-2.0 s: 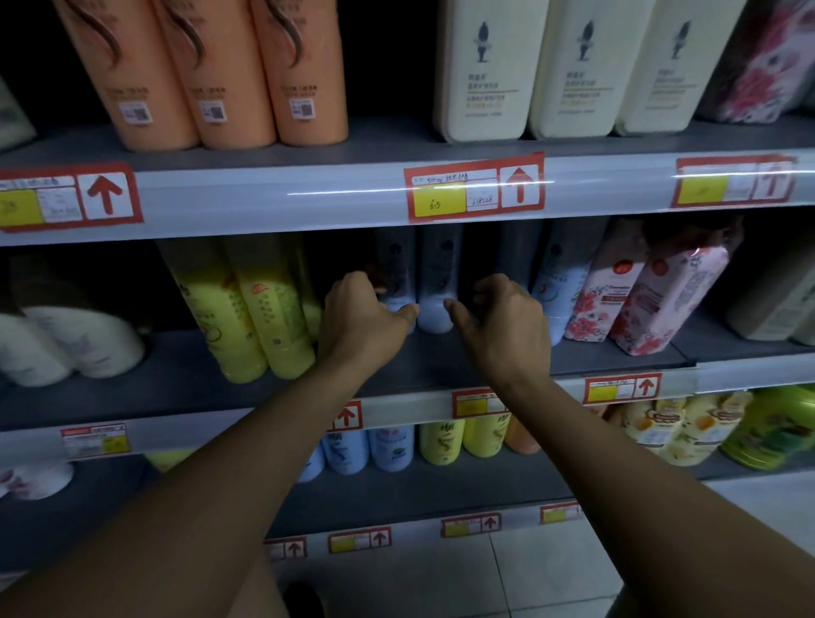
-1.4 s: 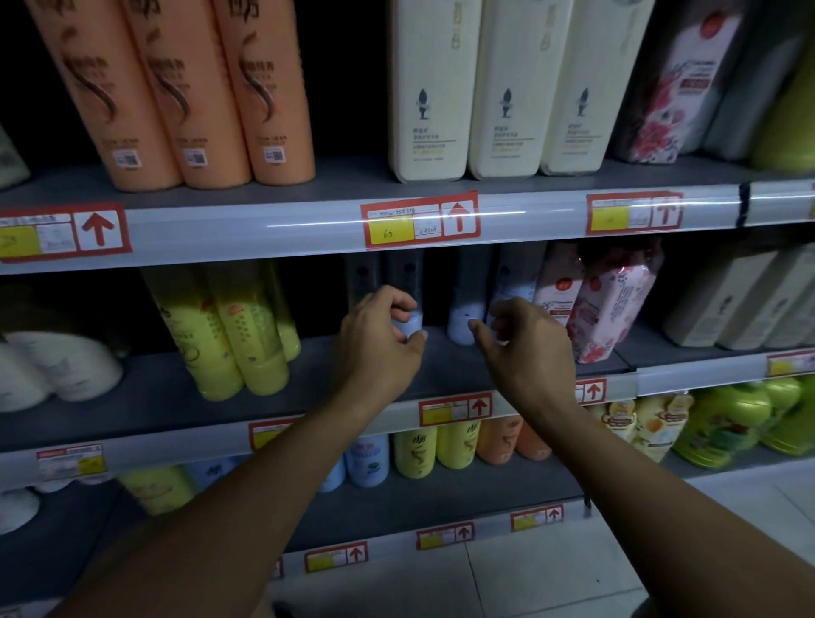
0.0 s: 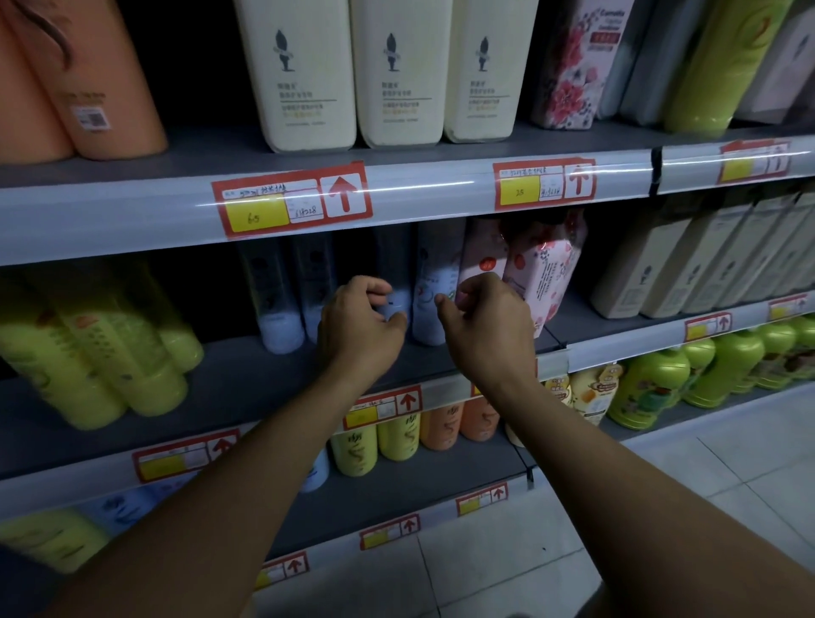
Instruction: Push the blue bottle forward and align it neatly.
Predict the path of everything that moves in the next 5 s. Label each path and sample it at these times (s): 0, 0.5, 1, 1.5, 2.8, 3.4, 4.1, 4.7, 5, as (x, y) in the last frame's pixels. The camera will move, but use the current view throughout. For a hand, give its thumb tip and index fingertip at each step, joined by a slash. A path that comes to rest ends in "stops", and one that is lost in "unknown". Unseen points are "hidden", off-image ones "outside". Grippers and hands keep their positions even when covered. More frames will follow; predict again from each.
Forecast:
light blue bottle: (395, 270) (395, 270) (394, 271) (394, 272) (356, 303) (267, 308) (257, 310) (255, 311) (263, 309)
light blue bottle: (437, 278) (437, 278) (437, 271) (438, 268) (422, 291) (338, 300) (315, 298) stops
left hand: (401, 312)/(390, 291) (406, 300)/(375, 310) (397, 292)/(382, 314) (399, 294)/(379, 310) (382, 339)/(335, 302) (302, 333)/(245, 321) (292, 337)/(239, 324) (285, 341)/(246, 326) (293, 336)/(245, 326)
right hand: (443, 292)/(464, 293) (432, 295)/(472, 276) (412, 295)/(458, 279) (416, 291)/(459, 279) (399, 319)/(430, 295) (320, 330)/(353, 293) (297, 328)/(339, 304) (304, 330)/(340, 303) (304, 333)/(342, 298)

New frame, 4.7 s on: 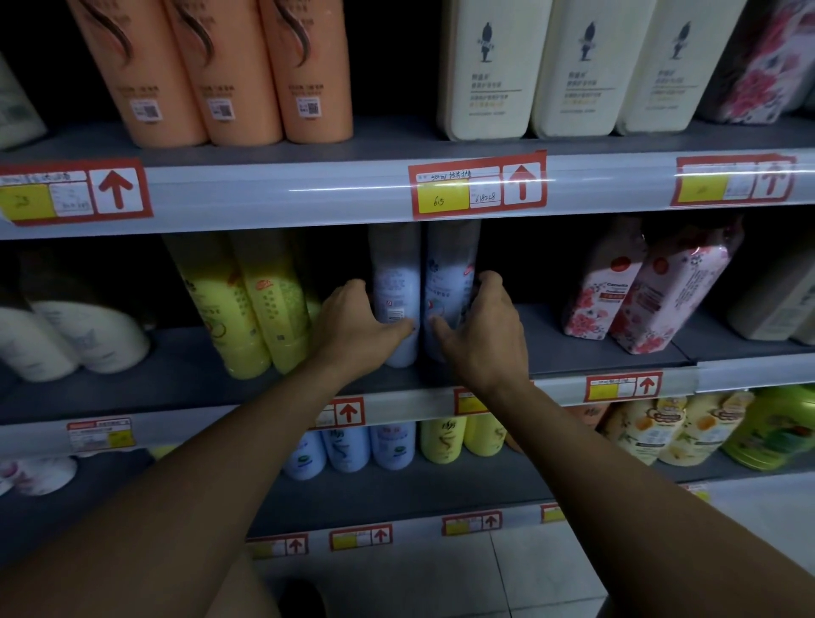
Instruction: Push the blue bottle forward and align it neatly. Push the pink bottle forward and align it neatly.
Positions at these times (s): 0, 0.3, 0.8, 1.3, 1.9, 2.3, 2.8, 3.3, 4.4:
left hand: (417, 321)/(378, 305) (421, 318)/(378, 304) (421, 318)/(377, 303) (418, 328)/(371, 306) (402, 337)/(370, 321) (446, 354)/(419, 353) (529, 367)/(512, 355) (578, 338)/(557, 319) (623, 310)/(572, 293)
right hand: (433, 313)/(468, 291) (432, 316)/(470, 287) (434, 318)/(470, 290) (436, 324)/(480, 281) (476, 326)/(522, 277) (525, 328)/(571, 283) (577, 325)/(625, 290) (658, 311)/(703, 295) (630, 304)/(693, 288)

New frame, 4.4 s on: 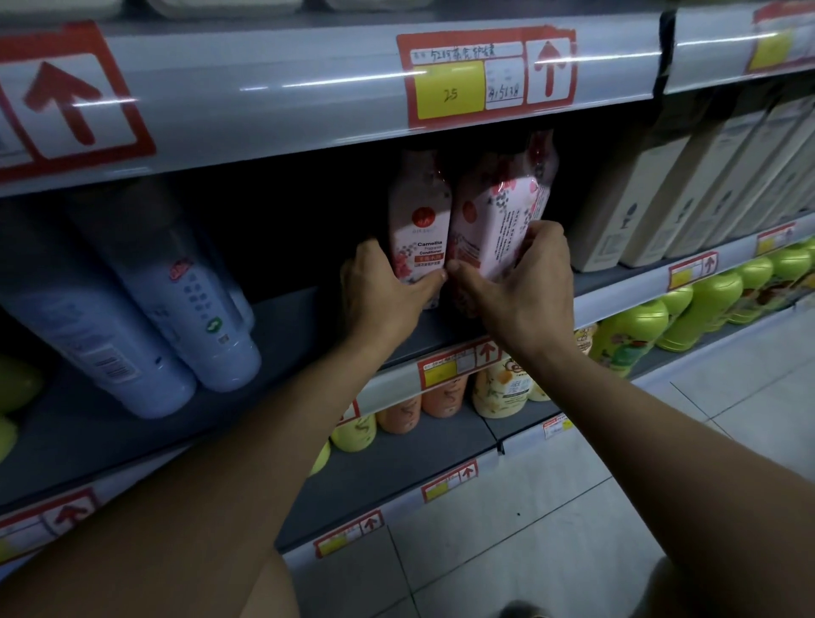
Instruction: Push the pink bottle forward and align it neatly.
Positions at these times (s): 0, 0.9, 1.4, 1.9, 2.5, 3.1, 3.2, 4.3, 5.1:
pink floral bottle: (419, 232) (375, 250) (336, 270) (333, 257) (324, 241) (326, 234) (326, 233) (326, 235) (324, 242)
pink floral bottle: (490, 229) (448, 245) (408, 256) (404, 248) (388, 231) (383, 224) stops
left hand: (448, 271)/(391, 259) (413, 292)/(350, 272) (381, 308)/(311, 284) (375, 293)/(310, 282) (364, 264)/(322, 295) (355, 269)/(314, 274) (354, 271)/(314, 272) (343, 291)/(304, 277) (384, 331)/(370, 305)
right hand: (450, 265)/(516, 231) (413, 279)/(468, 245) (389, 296)/(426, 246) (388, 290)/(428, 241) (375, 263)/(407, 241) (370, 257)/(403, 250) (368, 260)/(402, 253) (385, 280)/(399, 263) (423, 289)/(442, 249)

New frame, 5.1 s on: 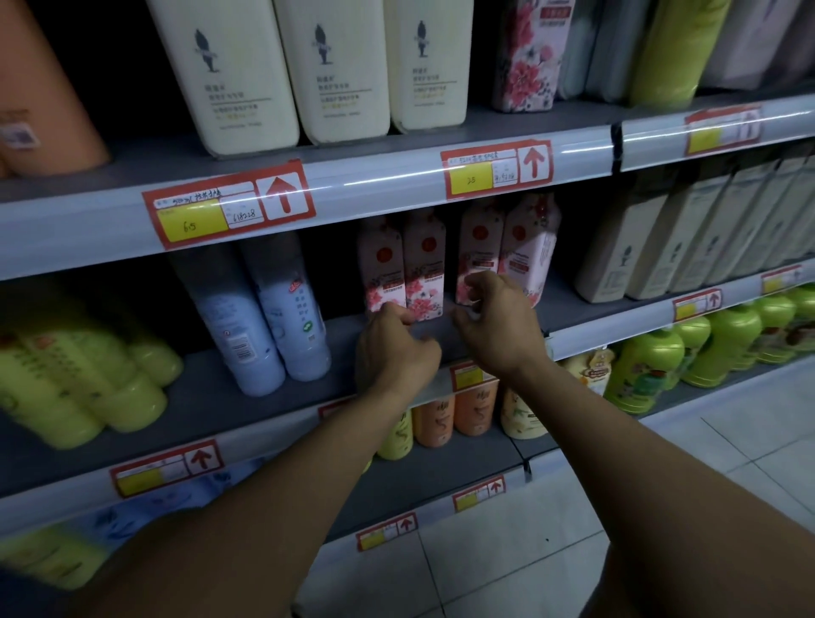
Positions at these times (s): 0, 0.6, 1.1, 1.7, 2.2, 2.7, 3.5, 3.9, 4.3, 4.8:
pink floral bottle: (479, 250) (479, 250) (479, 250) (480, 249) (479, 249) (496, 256) (492, 275) (467, 277) (434, 287) (394, 295)
pink floral bottle: (528, 247) (528, 247) (528, 247) (528, 249) (529, 243) (545, 253) (544, 264) (525, 270) (497, 273) (460, 279)
left hand: (425, 338)/(415, 318) (472, 329)/(467, 317) (498, 301)/(467, 279) (496, 292)/(466, 278) (491, 281)/(466, 279) (511, 297)/(478, 281) (503, 316)/(469, 284) (478, 320)/(442, 292) (447, 330)/(412, 302) (406, 339)/(378, 308)
right hand: (455, 308)/(470, 280) (511, 314)/(529, 285) (523, 297)/(548, 278) (509, 287)/(550, 268) (505, 276)/(541, 254) (521, 292)/(543, 260) (516, 302)/(535, 273) (501, 311)/(527, 272) (463, 310)/(506, 276) (439, 320)/(475, 284)

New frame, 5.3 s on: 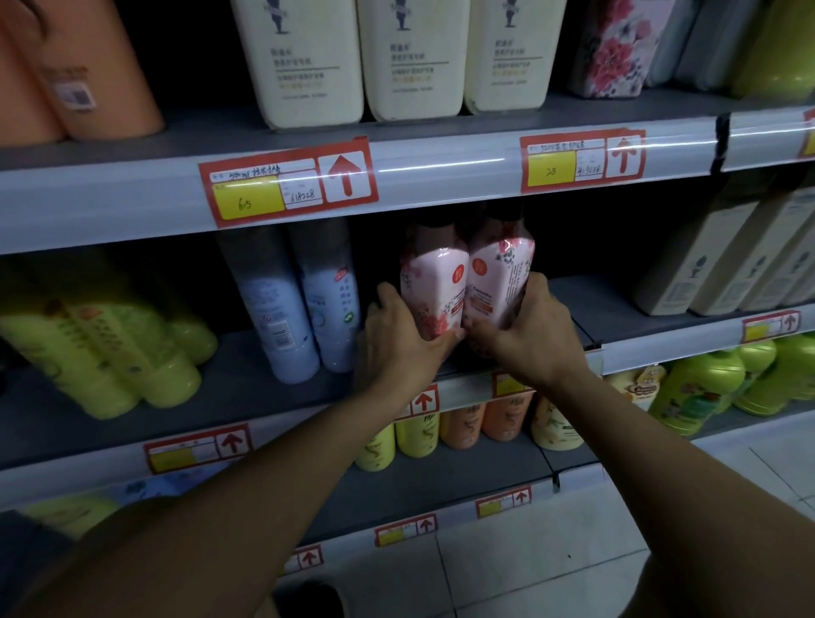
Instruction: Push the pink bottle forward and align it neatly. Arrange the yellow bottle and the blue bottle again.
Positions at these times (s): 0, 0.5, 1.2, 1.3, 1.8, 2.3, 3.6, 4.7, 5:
yellow bottle: (61, 350) (61, 350) (61, 350) (61, 350) (61, 350) (61, 350) (61, 350) (36, 335) (36, 334)
yellow bottle: (134, 338) (134, 338) (134, 338) (134, 338) (134, 338) (134, 338) (134, 338) (136, 316) (131, 318)
left hand: (466, 329)/(400, 300) (455, 326)/(405, 300) (473, 314)/(408, 298) (472, 314)/(409, 300) (454, 324)/(407, 306) (424, 325)/(398, 299) (151, 356)/(154, 352) (103, 370)/(40, 339) (98, 372)/(41, 339)
right hand: (463, 318)/(508, 293) (468, 320)/(508, 299) (461, 322)/(503, 287) (462, 323)/(502, 286) (477, 329)/(504, 301) (488, 330)/(509, 322) (160, 374)/(180, 370) (94, 372)/(171, 319) (105, 369)/(162, 320)

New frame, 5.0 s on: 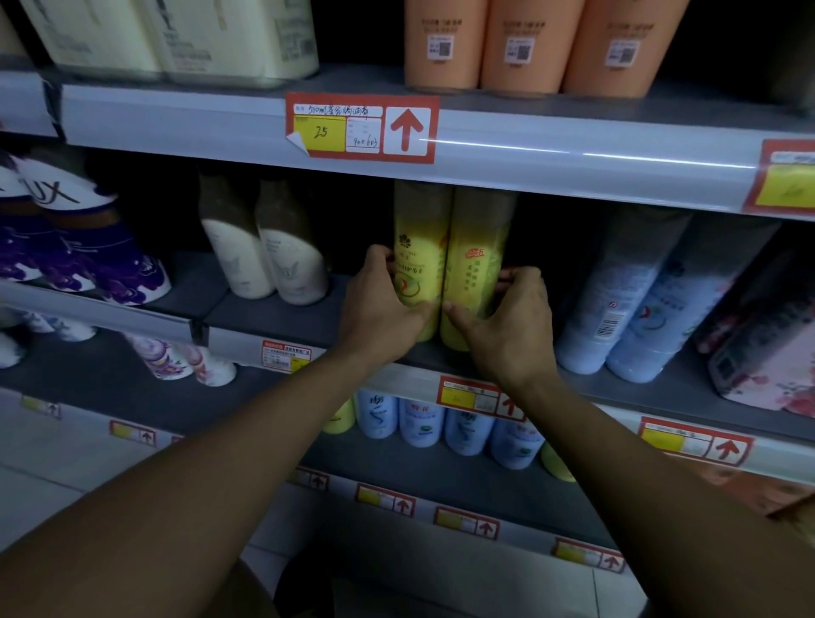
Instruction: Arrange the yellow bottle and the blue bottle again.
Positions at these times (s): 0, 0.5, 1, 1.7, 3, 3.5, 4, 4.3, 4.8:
yellow bottle: (419, 259) (420, 260) (421, 261) (423, 261) (439, 261) stops
left hand: (432, 303)/(403, 262) (437, 301)/(401, 261) (438, 303)/(402, 262) (437, 305)/(405, 261) (463, 300)/(453, 263) (611, 325)/(604, 284) (660, 324)/(578, 291) (650, 319)/(578, 290) (616, 319)/(579, 291)
right hand: (444, 303)/(496, 275) (444, 304)/(488, 278) (444, 300)/(491, 281) (450, 302)/(497, 273) (506, 306)/(549, 269) (676, 309)/(699, 314) (637, 359)/(700, 322) (631, 340)/(698, 322) (638, 344)/(684, 315)

